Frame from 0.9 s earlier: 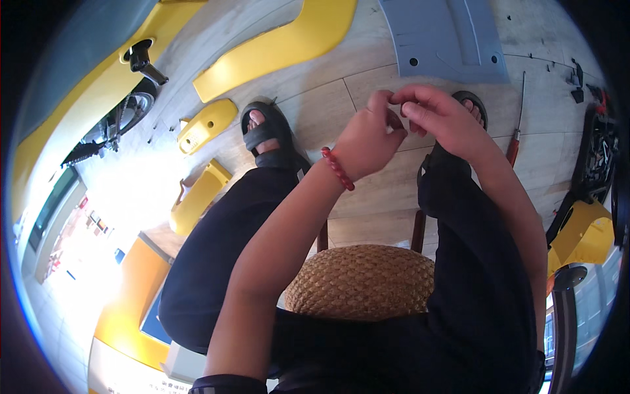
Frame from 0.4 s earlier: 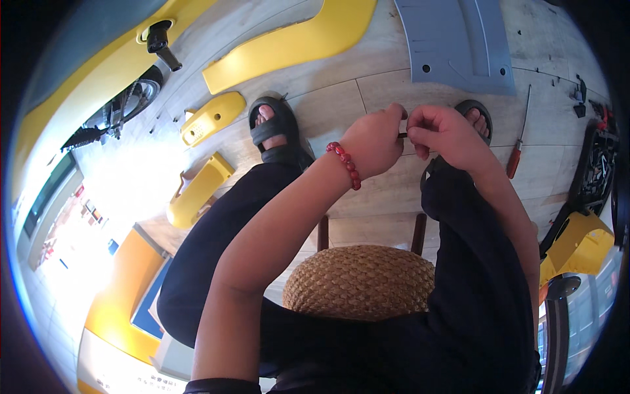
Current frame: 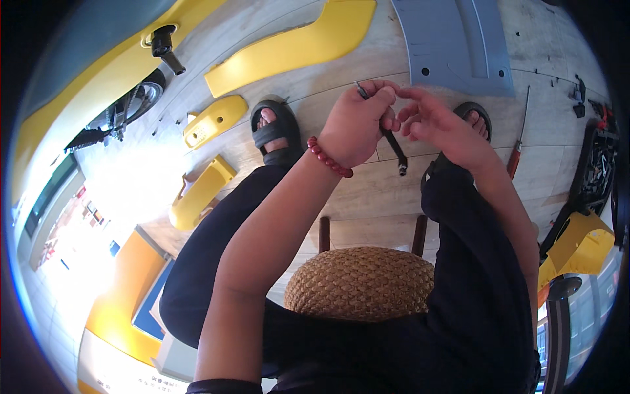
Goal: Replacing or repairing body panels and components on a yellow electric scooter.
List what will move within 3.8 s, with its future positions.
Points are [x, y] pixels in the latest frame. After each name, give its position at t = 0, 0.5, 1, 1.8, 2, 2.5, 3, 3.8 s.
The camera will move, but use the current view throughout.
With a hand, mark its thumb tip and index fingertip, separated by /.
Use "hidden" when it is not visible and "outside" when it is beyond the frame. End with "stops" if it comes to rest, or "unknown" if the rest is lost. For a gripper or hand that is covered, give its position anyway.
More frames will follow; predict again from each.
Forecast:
black L-shaped wrench with screwdriver tip: [387, 132] [401, 124] [410, 124] stops
left hand: [391, 91]/[398, 93] [329, 52]/[336, 54] [303, 88]/[307, 84] [174, 6]/[206, 9] [184, 3]/[210, 9] [209, 28]/[212, 31] outside outside
right hand: [412, 124]/[398, 103] [412, 139]/[410, 137] [423, 134]/[425, 129] stops

